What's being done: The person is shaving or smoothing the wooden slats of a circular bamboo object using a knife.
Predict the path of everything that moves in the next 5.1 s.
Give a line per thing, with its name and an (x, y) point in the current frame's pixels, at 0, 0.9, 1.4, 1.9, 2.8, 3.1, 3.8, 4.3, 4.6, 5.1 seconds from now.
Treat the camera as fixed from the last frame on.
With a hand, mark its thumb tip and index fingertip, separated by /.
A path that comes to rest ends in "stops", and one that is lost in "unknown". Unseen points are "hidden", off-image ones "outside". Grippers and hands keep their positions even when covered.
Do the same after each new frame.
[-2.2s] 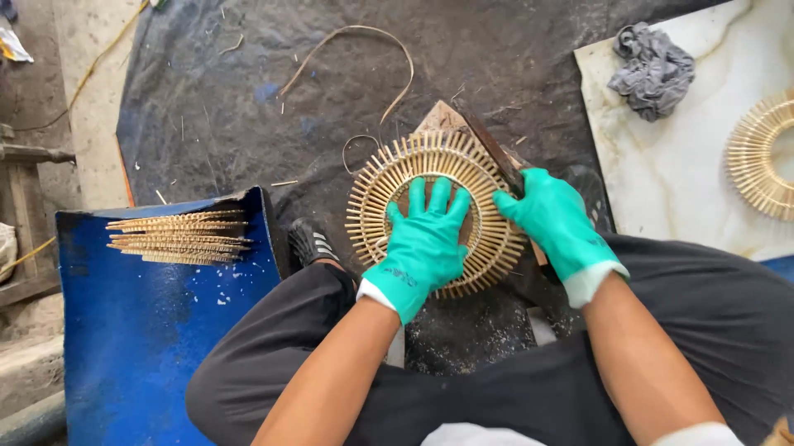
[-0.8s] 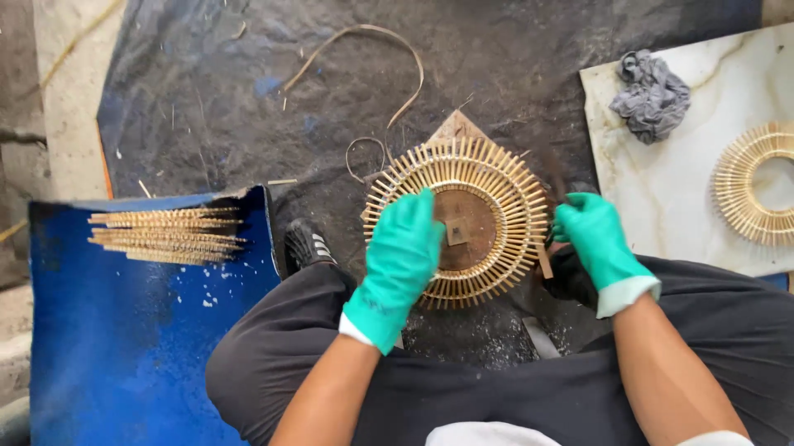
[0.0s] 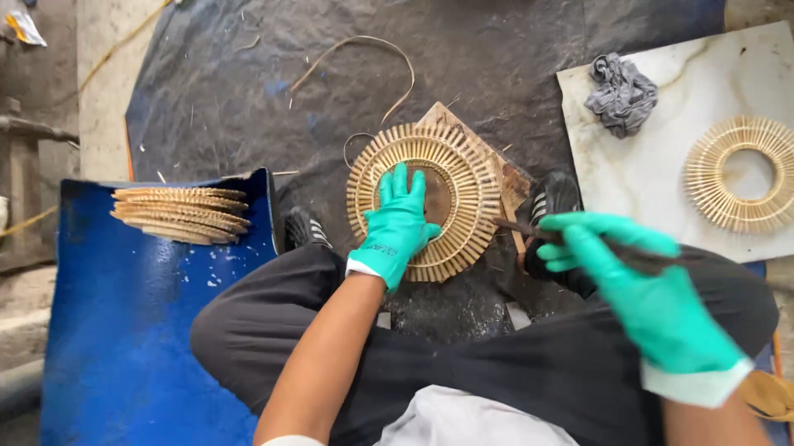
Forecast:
round spoked bamboo frame: (423, 202) (425, 198) (427, 188) (427, 189) (423, 188) (420, 190) (428, 195) (426, 193) (429, 192) (429, 184)
long dark knife: (608, 249) (601, 277) (603, 281) (641, 230) (545, 302) (549, 314) (547, 316) (546, 317) (538, 313) (538, 310)
brown wooden disc: (417, 203) (419, 199) (420, 189) (420, 191) (418, 184) (416, 184) (424, 190) (424, 189) (428, 188) (428, 178)
left hand: (438, 233)/(417, 172) (416, 233)/(436, 183) (429, 232)/(440, 185) (427, 222)/(425, 172) (430, 212)/(405, 160) (423, 215)/(414, 164) (437, 226)/(439, 176) (432, 223)/(435, 166) (441, 221)/(436, 169) (445, 210)/(412, 157)
right hand: (577, 234)/(554, 218) (510, 252)/(499, 238) (512, 241)/(501, 222) (564, 226)/(539, 234) (537, 273)/(527, 253) (540, 276)/(527, 256) (541, 274)/(526, 258) (542, 274)/(525, 257) (538, 275)/(521, 261) (539, 278)/(521, 266)

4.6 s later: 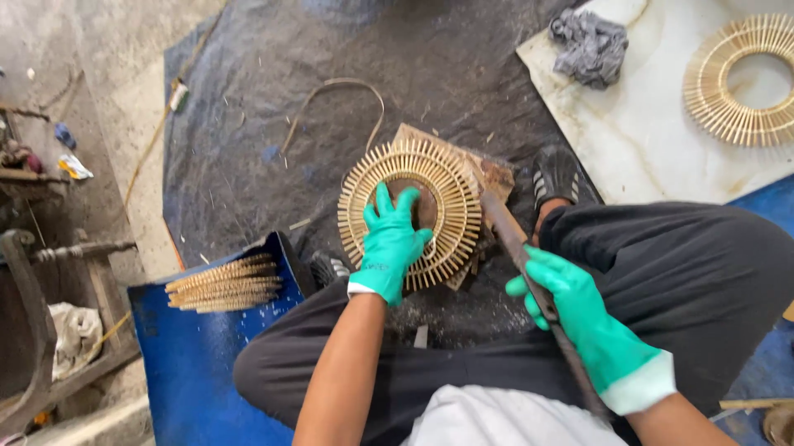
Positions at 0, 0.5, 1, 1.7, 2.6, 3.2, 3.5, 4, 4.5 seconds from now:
round spoked bamboo frame: (409, 214) (409, 206) (412, 213) (412, 215) (412, 219) (406, 228) (409, 231) (424, 226) (414, 217)
long dark knife: (543, 301) (544, 297) (547, 300) (548, 298) (563, 298) (556, 290) (585, 211) (521, 192) (493, 141)
brown wooden disc: (407, 211) (406, 201) (410, 212) (412, 216) (410, 222) (402, 228) (404, 235) (419, 232) (412, 223)
left hand: (428, 237)/(409, 191) (431, 225)/(386, 187) (432, 235)/(406, 192) (427, 248)/(401, 193) (426, 254)/(415, 203) (429, 256)/(410, 209) (375, 249)/(353, 233) (367, 252)/(365, 243) (385, 263)/(384, 257)
right hand: (530, 264)/(515, 253) (532, 266)/(517, 258) (533, 269)/(519, 257) (529, 266)/(520, 250) (531, 272)/(520, 260) (516, 258)/(510, 241) (533, 201)/(540, 174) (483, 200)/(479, 172) (468, 92)/(471, 74)

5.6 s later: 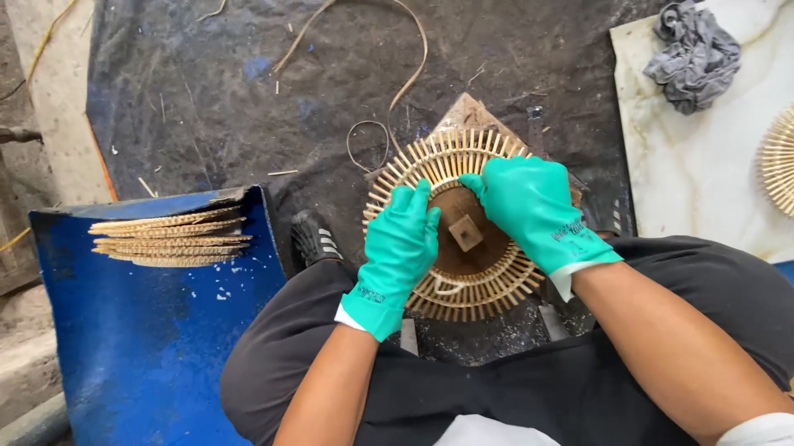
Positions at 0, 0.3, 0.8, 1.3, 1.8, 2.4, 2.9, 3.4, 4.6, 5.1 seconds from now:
round spoked bamboo frame: (462, 224) (466, 227) (459, 232) (465, 222) (463, 222) (459, 214) (428, 202) (455, 226) (456, 232) (464, 235)
brown wooden disc: (465, 230) (473, 235) (459, 234) (469, 225) (461, 223) (448, 212) (451, 219) (451, 219) (452, 226) (456, 232)
left hand: (437, 215)/(426, 184) (437, 206)/(430, 192) (415, 202)/(431, 173) (419, 223)/(419, 179) (386, 224)/(391, 201) (479, 320)/(490, 271) (350, 275)/(345, 247) (380, 254)/(373, 233) (448, 280)/(488, 214) (459, 247)/(444, 215)
right hand: (466, 183)/(499, 191) (470, 186)/(502, 190) (481, 185)/(505, 188) (462, 176)/(491, 177) (507, 120)/(520, 112) (598, 107)/(615, 107) (633, 166)/(659, 110) (538, 196)/(550, 201) (553, 222)/(576, 216) (600, 189)/(623, 181)

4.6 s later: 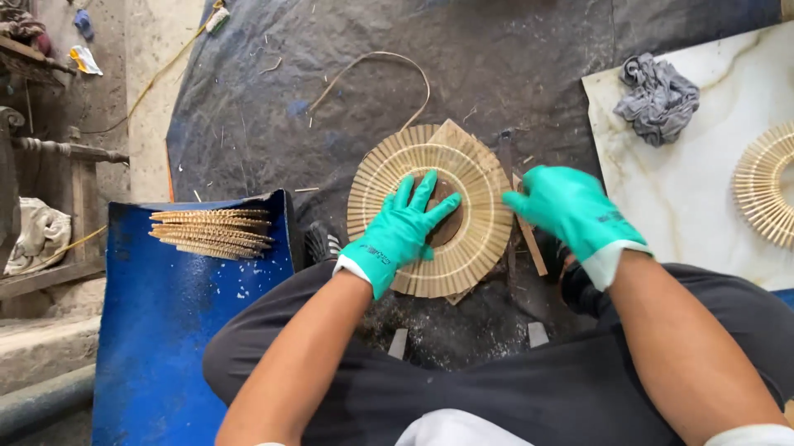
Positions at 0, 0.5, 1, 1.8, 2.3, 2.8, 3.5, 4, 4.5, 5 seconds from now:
round spoked bamboo frame: (429, 211) (436, 214) (411, 198) (438, 218) (435, 214) (436, 215) (432, 219) (417, 221) (417, 221) (427, 220)
long dark knife: (510, 217) (510, 217) (510, 217) (510, 217) (510, 217) (527, 229) (536, 206) (484, 220) (603, 200) (539, 206)
brown wooden disc: (429, 211) (433, 216) (412, 216) (434, 219) (432, 213) (432, 213) (432, 217) stops
flat bamboo stick: (530, 238) (530, 238) (530, 238) (530, 238) (530, 238) (533, 235) (537, 232) (512, 286) (450, 241) (539, 251)
left hand: (424, 257)/(457, 197) (434, 228)/(422, 199) (273, 210)/(331, 190) (387, 219)/(357, 195) (445, 243)/(414, 188) (444, 246)/(421, 189) (443, 246)/(420, 191) (443, 206)/(430, 179) (424, 218)/(426, 209) (440, 240)/(411, 188)
right hand: (507, 200)/(531, 200) (537, 166)/(562, 166) (529, 150)/(500, 169) (521, 179)/(536, 175) (521, 229)/(567, 211) (518, 238)/(557, 211) (549, 230)/(543, 232) (512, 253)/(506, 258) (543, 263)/(556, 217) (537, 245)/(546, 248)

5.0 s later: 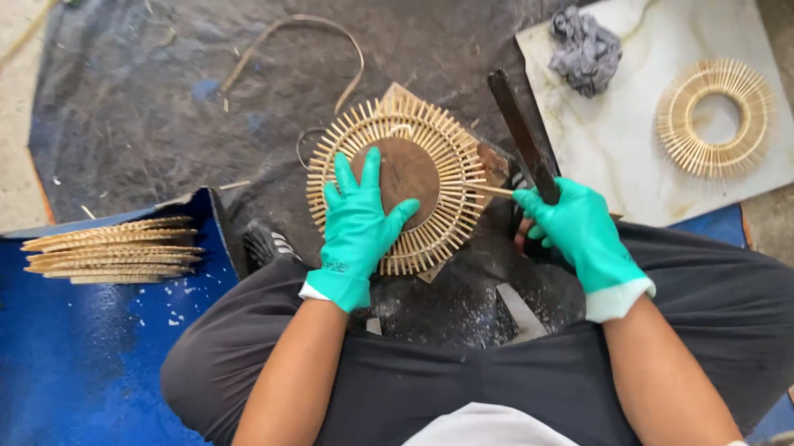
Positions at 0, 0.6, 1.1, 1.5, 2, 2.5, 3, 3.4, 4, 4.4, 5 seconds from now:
round spoked bamboo frame: (397, 187) (403, 166) (400, 170) (405, 174) (403, 178) (406, 178) (404, 180) (402, 177) (395, 190) (394, 197) (392, 184)
long dark knife: (526, 149) (513, 145) (495, 146) (501, 146) (516, 132) (514, 133) (503, 141) (497, 148) (526, 312) (529, 302) (572, 271)
brown wooden disc: (395, 182) (399, 168) (396, 169) (400, 176) (398, 180) (401, 182) (400, 184) (397, 181) (395, 193) (394, 199) (390, 185)
flat bamboo stick: (527, 197) (526, 195) (518, 201) (526, 193) (540, 190) (535, 185) (529, 189) (520, 189) (492, 266) (485, 265) (488, 242)
left hand: (414, 207)/(373, 153) (419, 200)/(381, 134) (412, 203)/(385, 136) (417, 217)/(400, 148) (408, 225)/(407, 159) (416, 220)/(407, 154) (412, 224)/(408, 152) (419, 223)/(398, 149) (416, 235)/(399, 162) (409, 236)/(401, 165) (409, 229)/(395, 167)
right hand: (516, 195)/(521, 197) (503, 189)/(514, 192) (498, 198)/(510, 198) (501, 190)/(514, 192) (511, 189)/(523, 193) (515, 180)/(524, 182) (505, 186)/(519, 185) (498, 187)/(513, 184) (490, 278)/(479, 250) (483, 275)/(471, 249) (487, 259)/(477, 231)

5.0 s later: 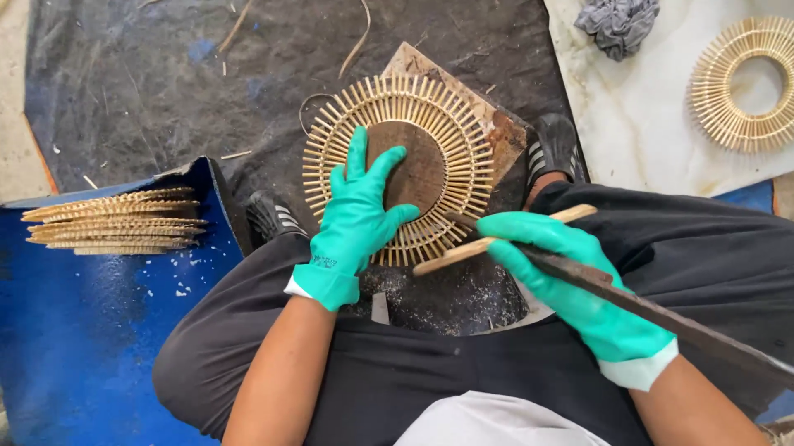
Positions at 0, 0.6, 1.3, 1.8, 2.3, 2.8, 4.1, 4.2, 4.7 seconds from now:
round spoked bamboo frame: (398, 171) (397, 169) (400, 170) (396, 165) (395, 171) (400, 160) (412, 175) (416, 191) (411, 176)
long dark knife: (614, 295) (609, 290) (628, 287) (624, 286) (623, 108) (537, 121) hidden hidden hidden
brown wooden disc: (396, 171) (397, 171) (397, 171) (393, 166) (393, 170) (395, 164) (410, 177) (411, 194) (409, 185)
flat bamboo stick: (504, 239) (491, 229) (530, 222) (529, 219) (578, 165) (544, 149) (510, 181) (510, 181) hidden
left hand: (416, 219)/(401, 152) (405, 221)/(409, 162) (409, 219)/(403, 153) (411, 213)/(406, 155) (414, 212)/(386, 145) (412, 216)/(395, 141) (379, 166)/(364, 149) (379, 138)/(367, 127) (373, 108)/(372, 102)
right hand: (502, 258)/(492, 227) (498, 250)/(490, 220) (509, 242)/(502, 212) (500, 241)/(497, 213) (543, 171)/(550, 170) (505, 159)/(524, 165) (488, 101)/(499, 110) (450, 95)/(468, 99) (399, 119)/(422, 117)

